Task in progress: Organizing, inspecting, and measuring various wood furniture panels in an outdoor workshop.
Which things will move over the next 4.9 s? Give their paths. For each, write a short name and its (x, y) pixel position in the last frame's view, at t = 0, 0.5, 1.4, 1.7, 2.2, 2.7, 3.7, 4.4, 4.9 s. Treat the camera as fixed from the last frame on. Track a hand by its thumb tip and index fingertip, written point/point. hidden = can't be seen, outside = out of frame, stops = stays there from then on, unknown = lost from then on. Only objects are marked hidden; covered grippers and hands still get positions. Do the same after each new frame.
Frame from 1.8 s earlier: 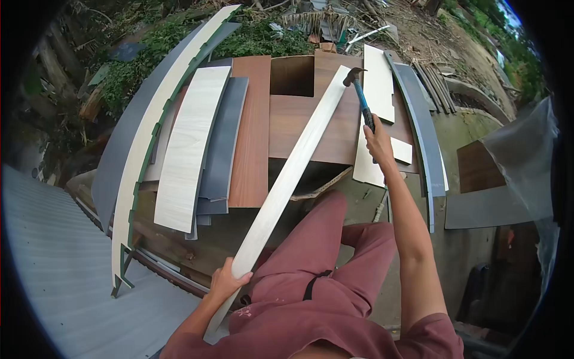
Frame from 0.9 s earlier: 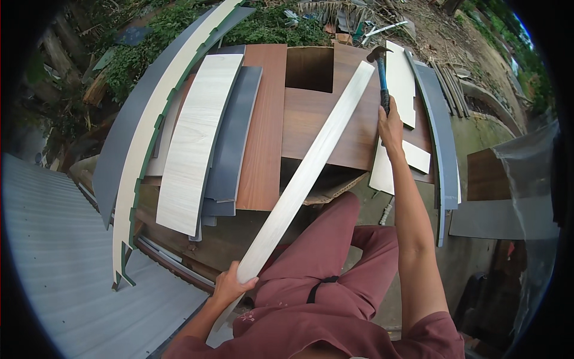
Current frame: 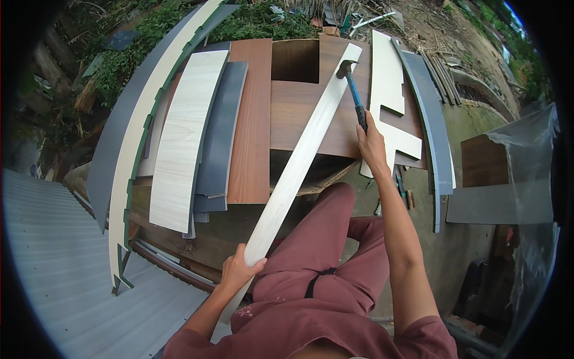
claw hammer with blue handle: (354, 93) (357, 116) (357, 140) (364, 154) (344, 160) (353, 165) (357, 139) (359, 159) (368, 177)
long narrow white plank: (299, 163) (300, 160) (307, 151) (309, 150) (308, 149) (310, 144) (329, 110) (327, 119) (331, 109)
left hand: (265, 261)/(246, 250) (271, 251)/(252, 241) (287, 223)/(266, 216) (286, 232)/(261, 221) (269, 267)/(249, 253) (274, 260)/(252, 242) (325, 131)/(320, 119) (321, 164)/(316, 141) (310, 188)/(309, 167)
right hand: (360, 125)/(369, 109) (361, 158)/(370, 139) (356, 184)/(366, 165) (361, 199)/(372, 180) (348, 206)/(359, 182) (353, 211)/(365, 189) (356, 187)/(369, 164) (362, 206)/(372, 183) (367, 223)/(379, 201)

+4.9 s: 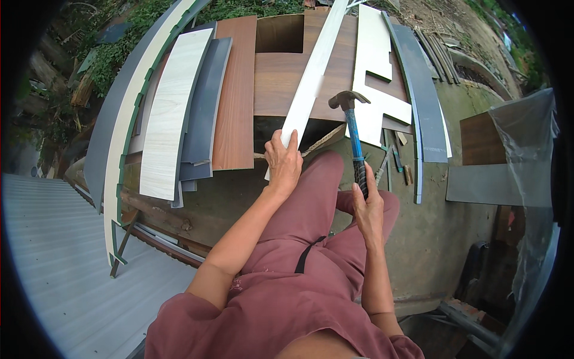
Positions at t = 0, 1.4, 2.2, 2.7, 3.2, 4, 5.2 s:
claw hammer with blue handle: (354, 139) (350, 142) (324, 147) (362, 175) (365, 198) (278, 180) (290, 159)
long narrow white plank: (314, 74) (320, 67) (318, 60) (328, 33) (305, 52) (230, 139) (151, 117)
left hand: (296, 154)/(294, 132) (305, 149)/(290, 125) (297, 119)/(291, 112) (322, 89)/(298, 76) (285, 104)/(262, 95) (228, 244)/(207, 225) (155, 214)/(137, 199)
right hand: (355, 186)/(368, 164) (350, 190)/(361, 168) (330, 188)/(339, 165) (353, 217)/(367, 197) (357, 237)/(369, 218) (286, 218)/(293, 193) (293, 199)/(303, 174)

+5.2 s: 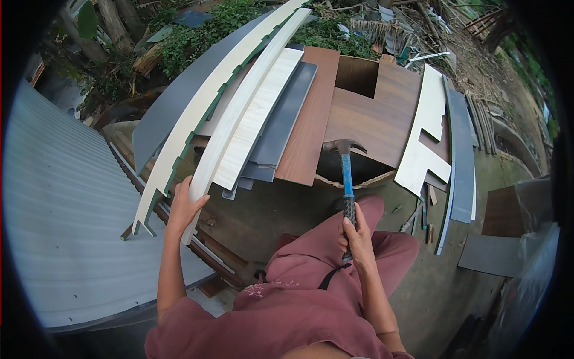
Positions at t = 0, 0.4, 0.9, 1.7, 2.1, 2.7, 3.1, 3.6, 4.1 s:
claw hammer with blue handle: (348, 186) (380, 232) (403, 250) (409, 248) (455, 235) (452, 253) (469, 250) (458, 249) (460, 223)
long narrow white plank: (233, 109) (233, 97) stops
notched white panel: (427, 126) (427, 126) (429, 128) (423, 135) (423, 137) (421, 139) stops
thin blue-gray strip with green edge: (452, 162) (452, 162) (452, 162) (452, 162) (452, 162) (449, 183) (464, 183) (460, 172) (449, 159)
left hand: (205, 197)/(191, 177) (303, 166)/(299, 150) (398, 168)/(390, 171) (380, 180)/(373, 186) (381, 182)/(373, 187) (379, 180)/(371, 185) (386, 194)/(376, 199) (389, 196)/(382, 200) (388, 198)/(386, 203)
right hand: (343, 219)/(353, 202) (366, 261)/(368, 258) (384, 268)/(383, 265) (388, 274)/(393, 271) (438, 255)/(442, 252) (437, 258)/(434, 257) (451, 253)/(448, 253) (441, 252)/(438, 255) (444, 229)/(443, 227)

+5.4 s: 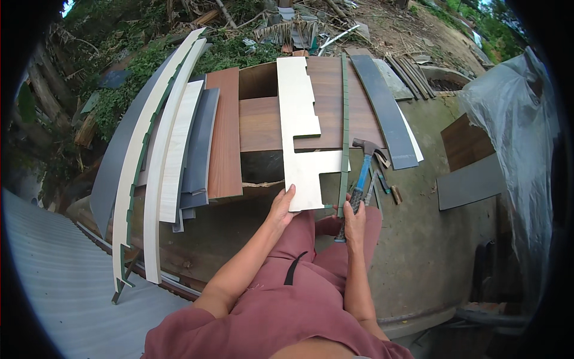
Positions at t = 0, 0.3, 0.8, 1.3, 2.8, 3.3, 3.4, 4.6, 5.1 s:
claw hammer with blue handle: (361, 180) (365, 177) (400, 160) (336, 91) (307, 71) (330, 87) (324, 93) (319, 99) (332, 126)
thin blue-gray strip with green edge: (346, 126) (350, 123) (363, 116) (366, 123) stops
left hand: (292, 183)/(296, 184) (290, 183)/(294, 184) (281, 142)/(265, 129) (299, 68)/(297, 67) (282, 65)/(278, 60) (303, 90)/(297, 82) (303, 90)/(296, 82) (284, 91)/(280, 85) (300, 123)/(288, 109)
right hand: (348, 202)/(350, 197) (353, 198)/(354, 194) (387, 186)/(391, 183) (335, 115)/(342, 118) (309, 89)/(316, 89) (330, 111)/(337, 111) (328, 115)/(335, 114) (323, 126)/(329, 125) (334, 156)/(341, 154)

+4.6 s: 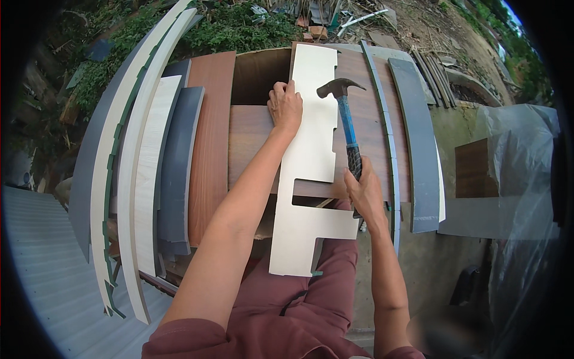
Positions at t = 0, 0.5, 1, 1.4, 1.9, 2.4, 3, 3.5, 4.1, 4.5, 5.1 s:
claw hammer with blue handle: (348, 128) (358, 172) (347, 181) (319, 169) (375, 241) (375, 257) (374, 256) (375, 257) (387, 219) (375, 206) (319, 197)
notched white panel: (309, 157) (312, 156) (310, 154) (308, 156) (305, 169) (309, 160) (311, 160) (308, 144) (309, 126) (307, 123) (304, 125)
left hand: (298, 96)/(294, 87) (314, 150)/(300, 128) (306, 156)/(286, 134) (298, 156)/(284, 137) (299, 277)/(305, 251) (301, 259)/(309, 237) (302, 240)/(304, 212) (303, 245)/(312, 220) (337, 192)/(331, 169) (343, 174)/(337, 151) (282, 168)/(271, 150)
right hand: (346, 171)/(354, 167) (352, 215)/(360, 212) (342, 222)/(351, 218) (323, 208)/(335, 201) (359, 275)/(365, 270) (358, 288)/(362, 284) (356, 286)/(360, 281) (358, 286)/(362, 283) (365, 259)/(372, 253) (359, 242)/(367, 236) (315, 239)/(327, 229)

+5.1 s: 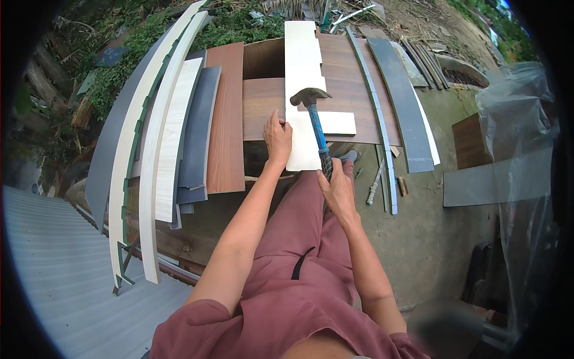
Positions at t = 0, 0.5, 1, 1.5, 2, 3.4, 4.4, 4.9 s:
claw hammer with blue handle: (319, 135) (346, 177) (353, 168) (349, 167) (347, 190) (344, 218) (340, 221) (337, 222)
notched white panel: (302, 88) (304, 88) (306, 77) (304, 75) (304, 73) (161, 115) (168, 120) (168, 119)
left hand: (288, 124)/(278, 111) (299, 161)/(291, 138) (309, 153)/(300, 130) (302, 143)/(293, 121) (291, 94)/(276, 84) (149, 128)/(149, 119) (153, 137)/(142, 125) (152, 140)/(142, 131)
right hand: (320, 172)/(330, 164) (340, 209)/(347, 204) (344, 207)/(352, 200) (342, 205)/(350, 199) (341, 224)/(345, 220) (340, 253)/(345, 254) (336, 255)/(339, 253) (335, 254)/(337, 251)

